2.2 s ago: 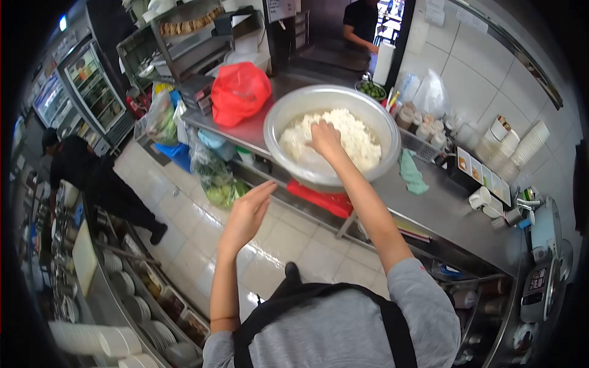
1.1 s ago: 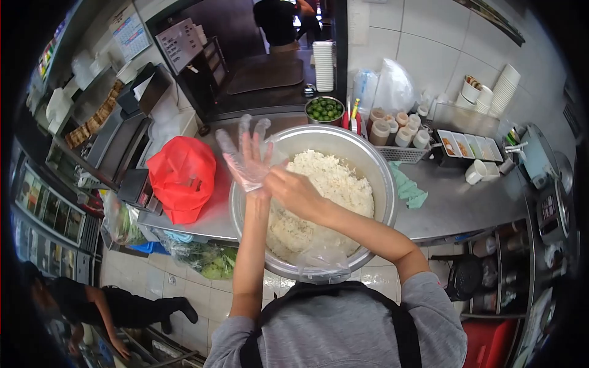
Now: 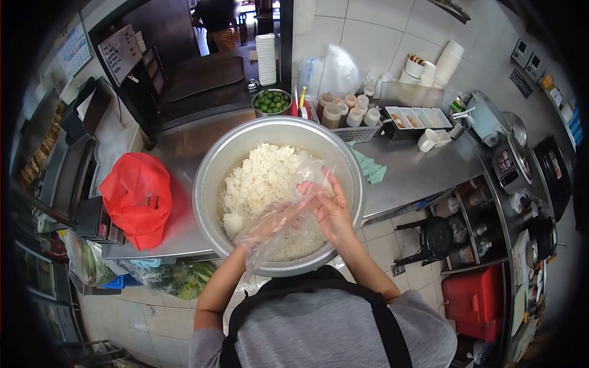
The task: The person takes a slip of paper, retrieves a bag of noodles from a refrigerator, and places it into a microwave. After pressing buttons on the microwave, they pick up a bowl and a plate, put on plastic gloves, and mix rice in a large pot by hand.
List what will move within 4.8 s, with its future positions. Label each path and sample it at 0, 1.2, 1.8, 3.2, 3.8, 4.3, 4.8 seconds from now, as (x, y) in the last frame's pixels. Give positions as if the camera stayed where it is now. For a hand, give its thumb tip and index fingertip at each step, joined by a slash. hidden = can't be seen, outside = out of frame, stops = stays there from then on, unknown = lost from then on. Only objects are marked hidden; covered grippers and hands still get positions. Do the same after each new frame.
cooked white rice: (265, 191) (265, 191) (265, 191) (279, 202) stops
left hand: (305, 205)/(303, 214) (322, 224)/(320, 219) (336, 240)/(334, 236) (261, 174)/(265, 177) (261, 161)/(255, 164) (257, 168)/(251, 165) (268, 166)/(266, 167)
right hand: (318, 192)/(327, 169) (349, 170)/(314, 169) (318, 152)/(308, 135) (269, 190)/(268, 163) (268, 172)/(267, 158) (261, 187)/(267, 162) (266, 172)/(266, 162)

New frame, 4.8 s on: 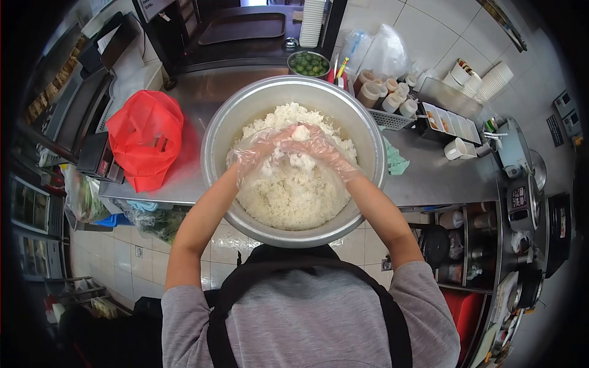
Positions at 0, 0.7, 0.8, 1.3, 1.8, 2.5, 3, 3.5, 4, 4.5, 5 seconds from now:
left hand: (294, 129)/(291, 130) (291, 138)/(289, 120) (290, 136)/(284, 121) (306, 162)/(306, 159) (300, 149)/(296, 153) (277, 160)/(268, 149) (285, 155)/(284, 155) (282, 154)/(276, 146) (262, 160)/(257, 141) (272, 166)/(268, 167) (274, 157)/(269, 149)
right hand: (291, 135)/(292, 124) (290, 139)/(300, 120) (286, 149)/(294, 119) (298, 179)/(305, 141) (306, 152)/(306, 135) (298, 135)/(298, 137) (302, 143)/(294, 137) (303, 146)/(296, 136) (305, 162)/(297, 144) (297, 154)/(293, 148) (297, 154)/(280, 137)

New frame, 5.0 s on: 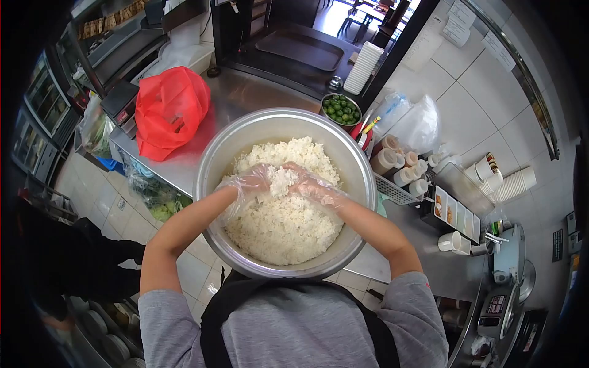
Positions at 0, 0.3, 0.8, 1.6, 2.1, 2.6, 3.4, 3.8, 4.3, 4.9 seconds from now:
left hand: (269, 185)/(269, 176) (268, 173)/(272, 169) (281, 179)/(279, 160) (267, 186)/(269, 169) (275, 193)/(271, 169) (264, 181)/(278, 166) (263, 182)/(267, 169) (286, 194)/(290, 187) (286, 172)/(285, 176) (289, 169)/(283, 155)
right hand: (289, 192)/(281, 170) (284, 179)/(286, 159) (295, 176)/(288, 158) (293, 188)/(291, 164) (296, 200)/(301, 171) (287, 177)/(285, 160) (298, 192)/(306, 162) (286, 207)/(302, 173) (299, 183)/(300, 173) (296, 179)/(306, 160)

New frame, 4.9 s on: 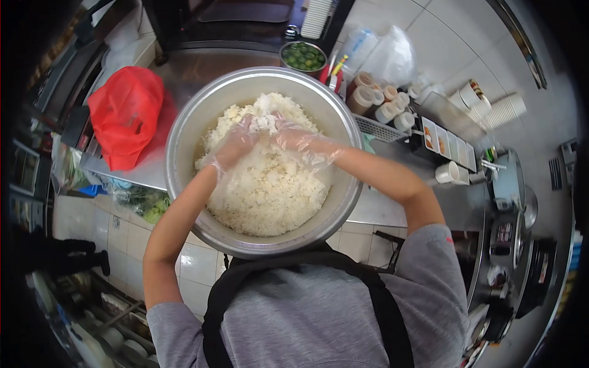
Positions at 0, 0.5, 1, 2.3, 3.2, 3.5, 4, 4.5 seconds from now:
cooked white rice: (267, 167) (266, 164) (264, 164) (256, 156) (259, 170) stops
left hand: (259, 132)/(250, 119) (246, 131)/(239, 115) (243, 126)/(237, 114) (239, 149)/(243, 140) (246, 167)/(243, 143) (248, 157)/(240, 136) (243, 141)/(241, 129) (232, 137)/(228, 122)
right hand: (268, 141)/(275, 117) (314, 164)/(310, 176) (307, 147)/(307, 164) (254, 212)/(228, 183) (253, 168)/(256, 149) (252, 160)/(254, 136) (247, 134)/(238, 116) (251, 147)/(247, 130)

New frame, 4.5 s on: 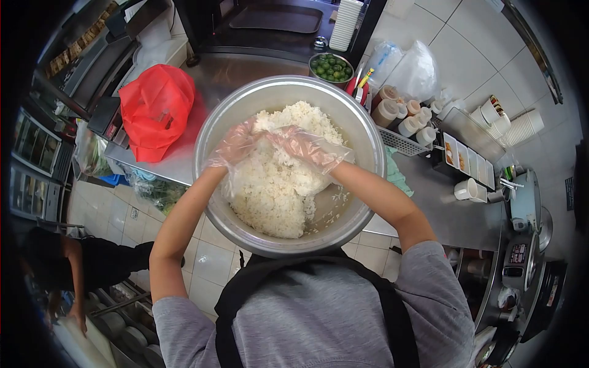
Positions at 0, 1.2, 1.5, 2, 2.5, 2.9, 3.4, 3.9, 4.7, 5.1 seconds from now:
left hand: (261, 139)/(258, 125) (277, 156)/(268, 141) (265, 145)/(257, 142) (266, 169)/(265, 144) (259, 160)/(258, 134) (270, 151)/(264, 129) (261, 160)/(260, 132) (270, 149)/(270, 133) (264, 137)/(256, 130) (253, 178)/(248, 151)
right hand: (279, 150)/(275, 135) (293, 127)/(277, 137) (280, 163)/(275, 139) (273, 160)/(265, 141) (292, 127)/(272, 128) (275, 147)/(275, 123) (283, 183)/(279, 137) (279, 151)/(276, 127) (268, 151)/(269, 133) (289, 178)/(286, 135)

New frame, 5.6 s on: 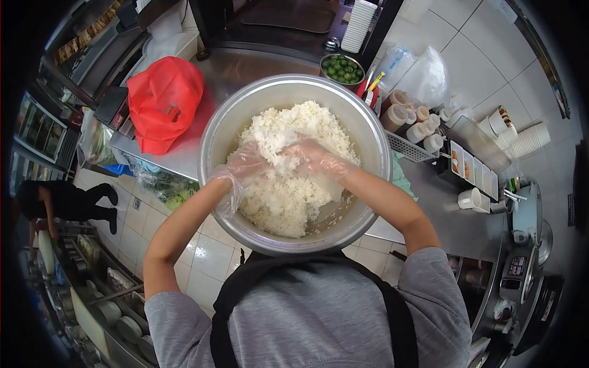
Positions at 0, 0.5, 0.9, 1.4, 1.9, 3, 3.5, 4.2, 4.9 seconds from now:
cooked white rice: (289, 169) (298, 168) (290, 167) (295, 171) (284, 170) (285, 168) (285, 168) (289, 172) (301, 166)
left hand: (269, 163)/(267, 154) (290, 179)/(287, 151) (327, 195)/(338, 163) (302, 163)/(305, 132) (273, 140)/(270, 126) (262, 135)/(266, 118) (258, 164)/(261, 142) (283, 145)/(280, 130) (304, 179)/(322, 164)
right hand: (277, 152)/(286, 138) (295, 143)/(298, 129) (292, 140)/(288, 101) (312, 170)/(305, 126) (281, 148)/(282, 128) (278, 117)/(280, 103) (296, 150)/(297, 121) (294, 139)/(298, 123) (293, 137)/(291, 107)

